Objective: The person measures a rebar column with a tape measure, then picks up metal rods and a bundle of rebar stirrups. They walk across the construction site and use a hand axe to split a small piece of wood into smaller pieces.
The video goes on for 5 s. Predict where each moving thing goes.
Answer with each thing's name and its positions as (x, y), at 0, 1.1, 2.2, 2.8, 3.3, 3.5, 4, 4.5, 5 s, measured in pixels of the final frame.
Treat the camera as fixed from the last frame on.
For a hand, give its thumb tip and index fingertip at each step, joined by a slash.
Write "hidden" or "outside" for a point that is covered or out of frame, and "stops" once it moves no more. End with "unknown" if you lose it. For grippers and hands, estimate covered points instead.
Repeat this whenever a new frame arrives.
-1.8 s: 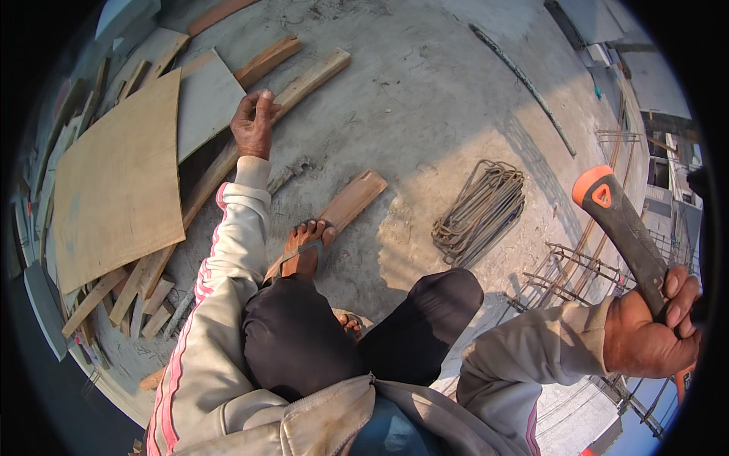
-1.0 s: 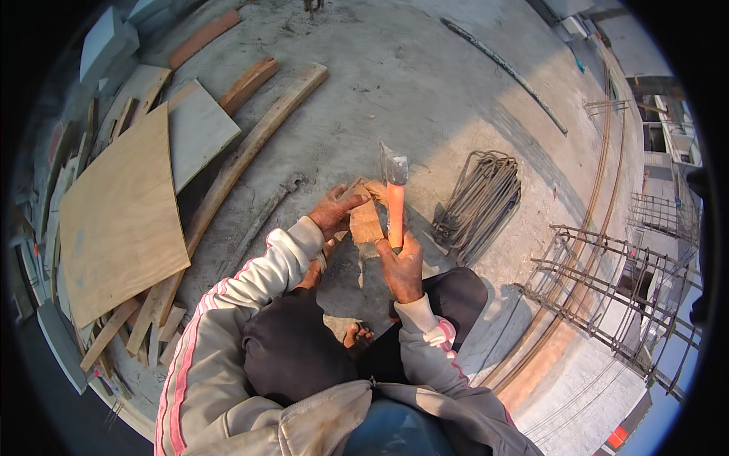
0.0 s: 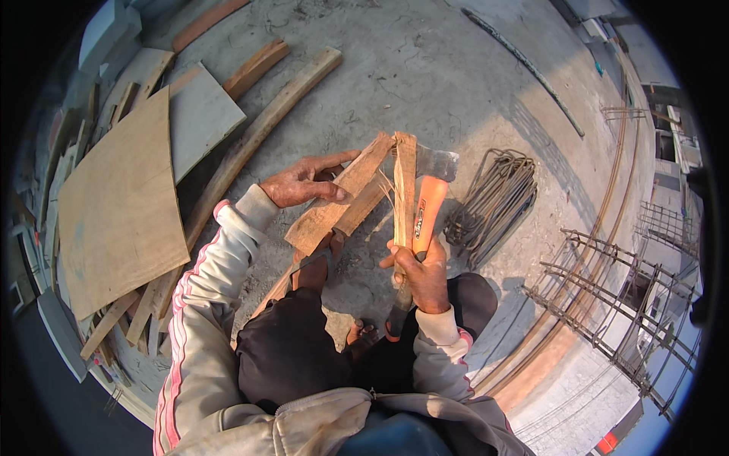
hand axe with orange and black handle: (423, 234) (443, 261) (436, 258) (441, 260) (462, 254) (442, 237) (437, 237) (422, 236) (432, 233)
short reddish wood block: (338, 196) (336, 170) (336, 87) stops
thin tapered wood piece: (404, 199) (419, 240) (399, 221) (406, 235) (379, 171) (374, 169) (382, 177) (381, 180) (392, 181)
left hand: (343, 196)/(357, 158) (346, 183)/(331, 156) (392, 205)/(403, 187) (393, 259)/(415, 242) (373, 185)/(372, 168) (369, 183)/(365, 167) (374, 189)/(373, 173) (383, 189)/(377, 177) (389, 188)/(387, 173)
right hand: (395, 247)/(402, 235) (430, 286)/(417, 276) (408, 267)/(415, 262) (425, 263)/(428, 256) (430, 264)/(440, 244) (415, 258)/(425, 236) (419, 250)/(420, 236) (400, 250)/(408, 239) (409, 251)/(417, 242)

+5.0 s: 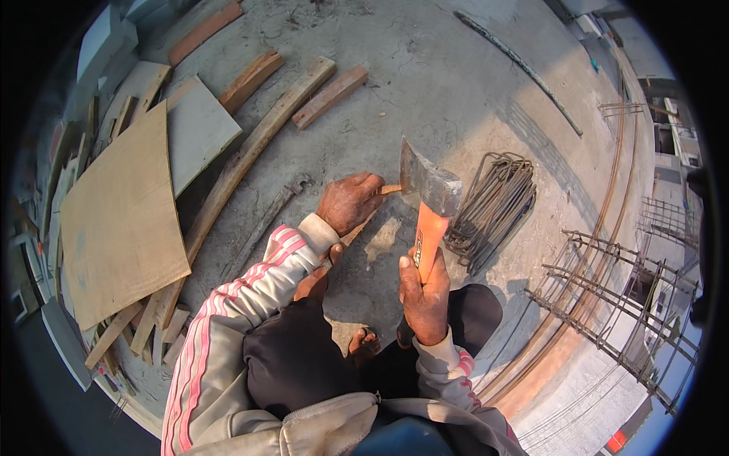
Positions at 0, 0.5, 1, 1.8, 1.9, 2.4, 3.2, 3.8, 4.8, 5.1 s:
hand axe with orange and black handle: (427, 242) (435, 236) (435, 239) (563, 319) (490, 276) (529, 285) (395, 229) (406, 229) (399, 225) (386, 228)
thin tapered wood piece: (387, 190) (386, 191) (397, 198) (542, 117) (466, 147) (525, 133) (380, 186) (391, 188) (390, 180) (373, 191)
small split wood strip: hidden hidden hidden hidden hidden hidden hidden hidden (420, 179) (400, 190)
left hand: (384, 197)/(382, 182) (379, 208)/(373, 186) (301, 146)/(296, 139) (310, 152)/(306, 144) (311, 148)/(306, 140) (307, 149)/(304, 143) (388, 210)/(381, 176) (398, 203)/(395, 182) (391, 195)/(384, 178) (384, 199)/(378, 187)
right hand: (405, 260)/(413, 251) (413, 254)/(417, 250) (412, 253)/(419, 250) (495, 291)/(492, 280) (442, 263)/(446, 263) (457, 258)/(456, 261) (381, 237)/(388, 237) (387, 240)/(396, 238) (382, 235)/(393, 231) (373, 228)/(382, 225)

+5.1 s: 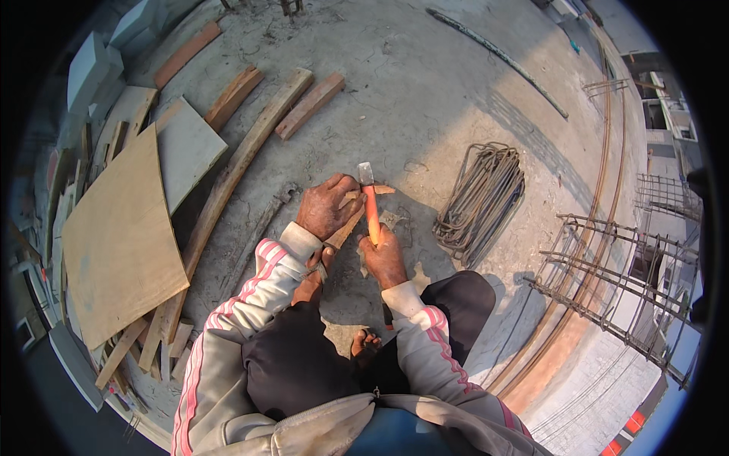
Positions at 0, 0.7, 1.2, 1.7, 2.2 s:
hand axe with orange and black handle: (374, 228) (383, 235) (385, 228) (386, 213) (364, 202)
thin tapered wood piece: (357, 193) (334, 180) (339, 208) stops
small split wood strip: (385, 189) (414, 220) stops
left hand: (366, 199)/(359, 188) (331, 181)/(328, 175) (287, 216)/(271, 198) (277, 224)/(270, 212) (289, 192)/(281, 177)
right hand: (360, 229)/(369, 225) (368, 236)/(372, 240) (372, 227)/(378, 239) (377, 212)/(384, 211) (360, 219)/(370, 206)

